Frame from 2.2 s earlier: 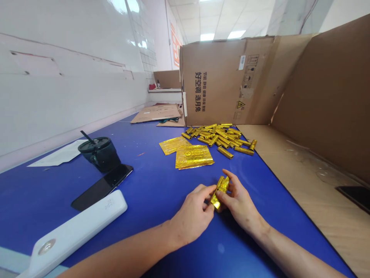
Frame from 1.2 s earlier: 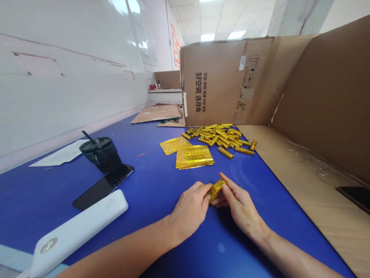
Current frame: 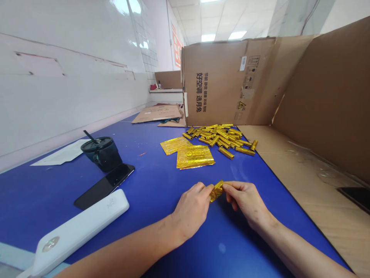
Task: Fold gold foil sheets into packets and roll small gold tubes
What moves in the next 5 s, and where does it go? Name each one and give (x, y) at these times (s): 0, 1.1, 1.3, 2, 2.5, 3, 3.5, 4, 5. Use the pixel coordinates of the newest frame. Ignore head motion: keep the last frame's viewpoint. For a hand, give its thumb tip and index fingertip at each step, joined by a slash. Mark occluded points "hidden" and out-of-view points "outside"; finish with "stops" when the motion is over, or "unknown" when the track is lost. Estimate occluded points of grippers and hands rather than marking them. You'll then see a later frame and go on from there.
small gold foil tube: (215, 192) (216, 196) (215, 196) (214, 193) (213, 199) (214, 204) (215, 199) (211, 196) (213, 200)
left hand: (208, 195)/(216, 188) (214, 204)/(223, 187) (214, 204)/(223, 187) (209, 201)/(221, 189) (216, 200)/(223, 190) (219, 207)/(225, 190) (215, 202)/(224, 192) (213, 198)/(220, 190) (216, 191)/(222, 193)
right hand: (222, 185)/(227, 198) (222, 188)/(224, 190) (221, 186)/(220, 191) (223, 187)/(218, 189) (219, 190)/(221, 197) (218, 193)/(225, 199) (222, 192)/(224, 192) (218, 191)/(218, 189) (217, 194)/(219, 199)

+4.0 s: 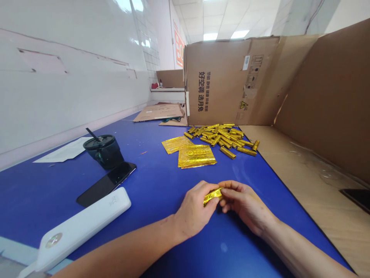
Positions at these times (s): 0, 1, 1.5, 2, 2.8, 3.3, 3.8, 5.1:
left hand: (216, 198)/(222, 190) (219, 191)/(225, 193) (217, 196)/(222, 188) (216, 195)/(222, 186) (218, 197)/(220, 191) (215, 188)/(215, 188) (215, 188)/(214, 187) (215, 185)/(214, 189)
right hand: (221, 191)/(220, 188) (219, 194)/(222, 198) (219, 193)/(222, 197) (221, 189)/(221, 195) (221, 191)/(218, 187) stops

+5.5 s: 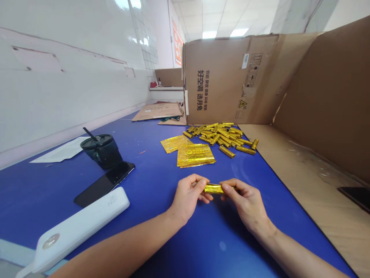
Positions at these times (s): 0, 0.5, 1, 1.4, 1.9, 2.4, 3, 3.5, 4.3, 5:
small gold foil tube: (213, 188) (213, 188) (211, 185) (212, 185) (210, 181) (211, 184) (213, 188) (213, 189) (213, 182) (216, 179)
left hand: (209, 179)/(208, 182) (211, 182)/(210, 184) (210, 181)/(209, 177) (210, 185)/(212, 181) (208, 182)/(208, 177) (209, 187)/(213, 182) (212, 190)/(216, 186) (210, 190)/(217, 189) (208, 186)/(209, 179) (204, 177)/(200, 168)
right hand: (223, 185)/(220, 189) (224, 185)/(221, 187) (225, 184)/(223, 179) (223, 189)/(220, 180) (226, 184)/(227, 179) (225, 182)/(223, 186) (223, 184)/(224, 192) (225, 182)/(220, 189) (229, 178)/(225, 178) (222, 187)/(220, 179)

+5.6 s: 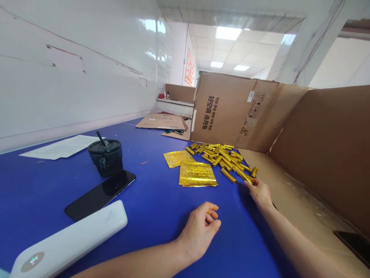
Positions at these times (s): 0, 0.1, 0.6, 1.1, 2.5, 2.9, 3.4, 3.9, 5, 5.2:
small gold foil tube: (241, 177) (242, 175) (246, 167) (215, 190) (213, 200) (214, 199) (215, 202) (213, 201) (212, 217) (212, 217)
left hand: (216, 223)/(219, 211) (216, 223)/(219, 212) (217, 225)/(221, 219) (209, 196)/(205, 193) (207, 196)/(205, 203) (204, 196)/(204, 203) (205, 197)/(204, 202) (211, 200)/(210, 197) (219, 219)/(228, 206) (218, 219)/(226, 207)

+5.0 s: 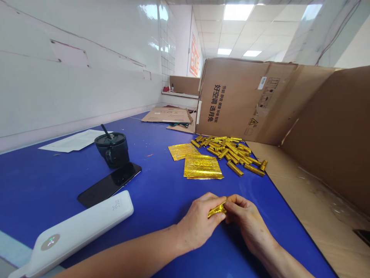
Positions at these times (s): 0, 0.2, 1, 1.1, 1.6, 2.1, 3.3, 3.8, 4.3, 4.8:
small gold foil tube: (217, 210) (217, 210) (217, 206) (218, 206) (217, 200) (217, 202) (225, 202) (217, 200) (244, 163) (235, 163)
left hand: (224, 212)/(233, 200) (223, 212)/(232, 201) (221, 209)/(230, 210) (220, 208)/(230, 211) (216, 203)/(222, 197) (221, 203)/(227, 201) (215, 195)/(217, 199) (210, 187)/(210, 190) (213, 192)/(214, 193) (213, 194)/(215, 197)
right hand: (224, 201)/(227, 208) (224, 203)/(228, 212) (226, 197)/(223, 208) (225, 199)/(223, 208) (227, 201)/(224, 202) (225, 203)/(222, 194) (228, 201)/(224, 194) (225, 202)/(222, 202) (247, 167)/(248, 168) (219, 167)/(219, 168)

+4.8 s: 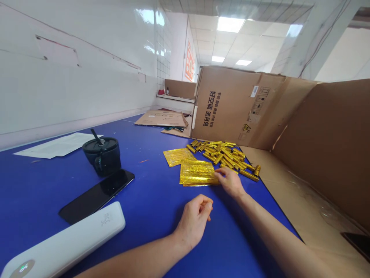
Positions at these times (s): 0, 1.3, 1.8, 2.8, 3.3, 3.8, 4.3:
gold foil sheet with tan paper back: (198, 172) (224, 205) (237, 220) (232, 237) (238, 219) (244, 226) (246, 227)
left hand: (210, 203)/(213, 206) (216, 227)/(218, 192) (214, 218)/(216, 226) (211, 227)/(211, 197) (210, 205)/(211, 203) (216, 209)/(217, 205) (215, 214)/(211, 223)
right hand: (216, 173)/(215, 174) (232, 210)/(232, 212) (250, 217)/(249, 199) (239, 237)/(242, 241) (250, 219)/(249, 205) (255, 217)/(255, 226) (255, 214)/(249, 218)

